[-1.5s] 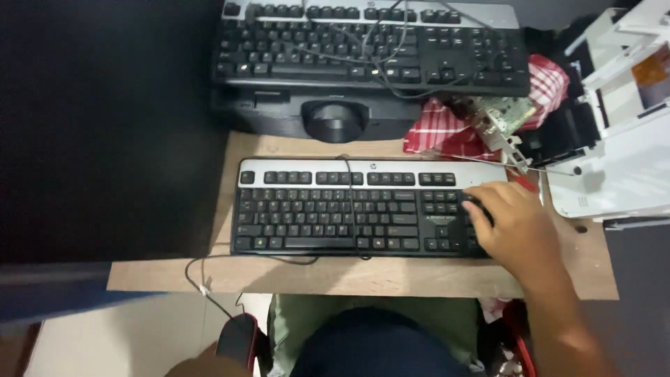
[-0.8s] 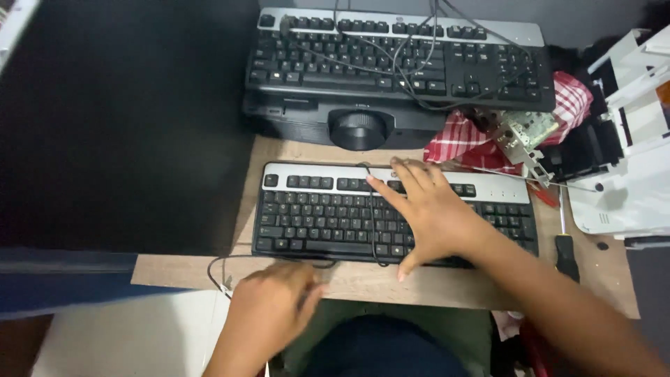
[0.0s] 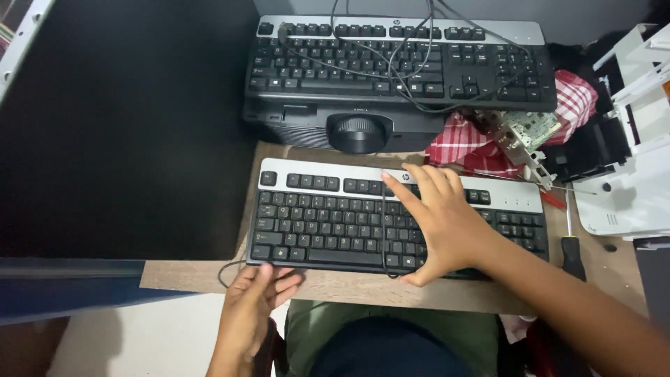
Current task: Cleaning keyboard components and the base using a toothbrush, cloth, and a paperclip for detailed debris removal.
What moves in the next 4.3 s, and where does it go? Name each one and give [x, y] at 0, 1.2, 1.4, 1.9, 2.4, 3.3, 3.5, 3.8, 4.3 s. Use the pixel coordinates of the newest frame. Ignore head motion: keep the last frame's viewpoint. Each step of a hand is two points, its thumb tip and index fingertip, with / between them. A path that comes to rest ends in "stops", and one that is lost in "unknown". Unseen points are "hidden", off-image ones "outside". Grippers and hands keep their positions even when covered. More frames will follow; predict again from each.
black and silver HP keyboard: [396, 218] [408, 232] [404, 225] [393, 228] [389, 230] [406, 263] [412, 252] [406, 228] [409, 224]
black spacebar keycap: [344, 257] [355, 276] [350, 268] [340, 271] [337, 274] [363, 313] [364, 301] [349, 267] [347, 257]
left hand: [265, 267]/[275, 272] [151, 278]/[167, 296] [198, 303]/[207, 327] [284, 341]/[249, 347] [336, 293]/[323, 263] [209, 154]/[276, 150] [277, 171]/[293, 157] [273, 170]/[301, 144] [280, 194]/[295, 169]
right hand: [401, 286]/[384, 179] [410, 297]/[411, 189] [405, 289]/[403, 183] [397, 293]/[385, 187] [398, 299]/[383, 184] [420, 325]/[398, 215] [421, 314]/[395, 211] [404, 291]/[384, 192] [405, 285]/[388, 186]

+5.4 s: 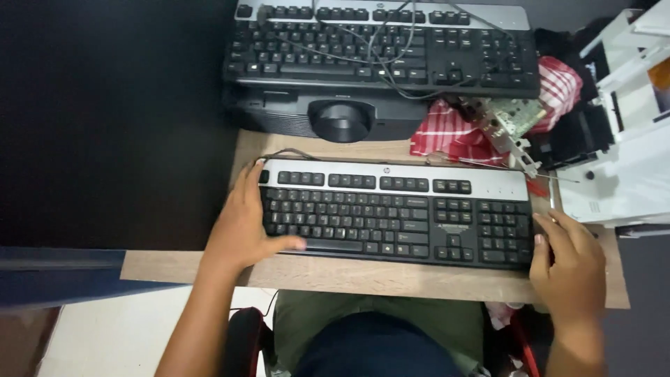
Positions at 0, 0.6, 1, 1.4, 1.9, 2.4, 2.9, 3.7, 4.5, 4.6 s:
long thin screwdriver with red and clear handle: [490, 167] [490, 167] [490, 167] [490, 167] [490, 167] [490, 167] [490, 167] [517, 173] [538, 168] [459, 175]
left hand: [305, 250]/[262, 165] [246, 185]/[255, 177] [264, 208]/[253, 182] [275, 221]/[253, 186] [311, 261]/[251, 185] [310, 262]/[253, 185] [275, 197]/[260, 177] [262, 187]/[264, 178] stops
right hand: [543, 239]/[534, 218] [341, 193]/[335, 188] [273, 186]/[263, 178] [275, 187]/[268, 181] [273, 184]/[269, 181] [266, 182]/[266, 179] [305, 187]/[288, 180] [460, 163]/[457, 164] [572, 146]/[529, 146] [489, 158]/[472, 138]

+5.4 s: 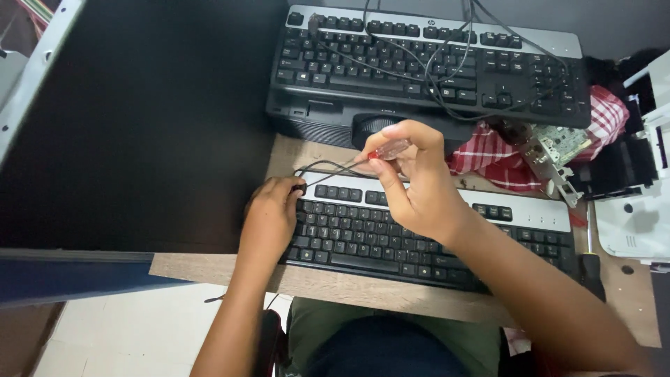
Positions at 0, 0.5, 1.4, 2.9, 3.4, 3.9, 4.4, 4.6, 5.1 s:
long thin screwdriver with red and clear handle: [358, 163] [322, 149] [378, 169] [382, 183] [364, 174] [379, 202] [388, 221] [397, 226] [402, 196]
right hand: [373, 158]/[385, 125] [331, 136]/[329, 114] [390, 166]/[416, 170] [390, 189]/[417, 188] [398, 164]/[419, 188] [398, 214]/[405, 216] [401, 239]/[419, 238] [416, 240]/[410, 225] [426, 203]/[417, 196]

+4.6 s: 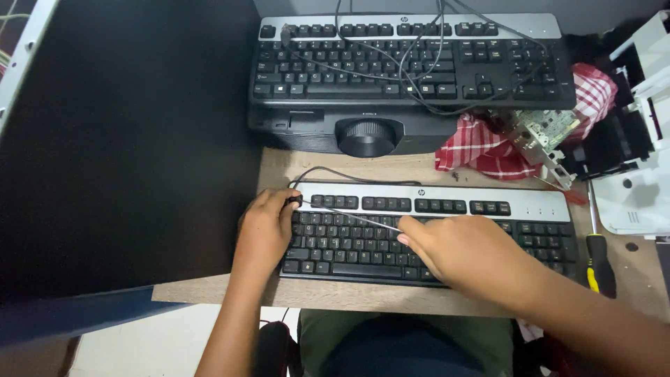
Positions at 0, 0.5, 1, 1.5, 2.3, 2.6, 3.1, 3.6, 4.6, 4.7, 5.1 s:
long thin screwdriver with red and clear handle: [389, 227] [393, 196] [387, 180] [388, 179] [500, 145] [638, 173] [534, 204] [519, 188] [515, 184] stops
left hand: [294, 204]/[299, 194] [295, 204]/[298, 195] [294, 205]/[298, 195] [295, 204]/[298, 196] [297, 206]/[301, 193] [293, 208]/[301, 191] [277, 211]/[289, 192] [284, 204]/[286, 197] [276, 212]/[271, 213] [274, 210]/[273, 208] [321, 234]/[285, 203]
right hand: [410, 239]/[404, 225] [417, 200]/[409, 193] [407, 177]/[402, 168] [405, 177]/[407, 166] [529, 151]/[537, 136] [664, 188]/outside [564, 221]/[560, 209] [547, 207]/[546, 195] [299, 202]/[295, 203] [297, 203]/[296, 205] [305, 203]/[301, 206]

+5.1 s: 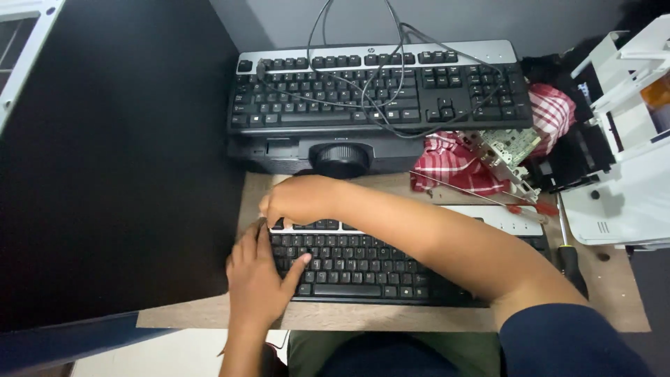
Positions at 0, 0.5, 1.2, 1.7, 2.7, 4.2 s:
left hand: [301, 254]/[267, 225] [303, 256]/[263, 221] [308, 257]/[267, 228] [306, 258]/[266, 228] [333, 288]/[334, 286] [341, 285]/[340, 283]
right hand: [287, 224]/[282, 228] [271, 241]/[274, 225] [266, 230]/[274, 216] [264, 231]/[275, 214] [370, 298]/[368, 275] [368, 288]/[365, 276]

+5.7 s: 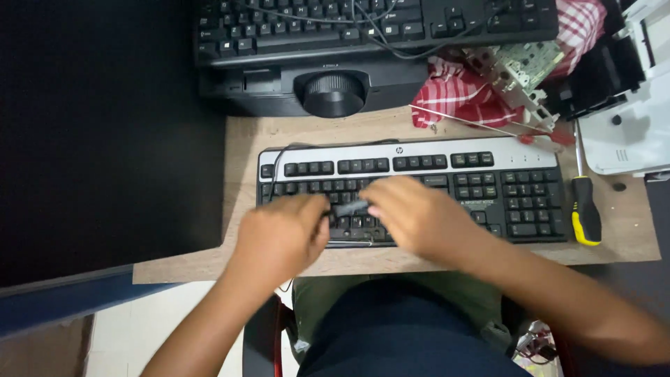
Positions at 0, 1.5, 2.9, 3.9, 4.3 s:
black spacebar keycap: [348, 208] [226, 265] [237, 273] [252, 265] [262, 254]
thin bent metal stabilizer wire: [348, 242] [329, 237] [343, 147] [351, 154] [342, 158]
left hand: [322, 223]/[321, 216] [229, 278]/[234, 270] [258, 283]/[250, 272] [270, 275]/[264, 266] [277, 262]/[273, 249]
right hand: [375, 211]/[364, 201] [345, 240]/[350, 244] [350, 157]/[347, 156] [387, 144]/[383, 144] [351, 153]/[350, 165]

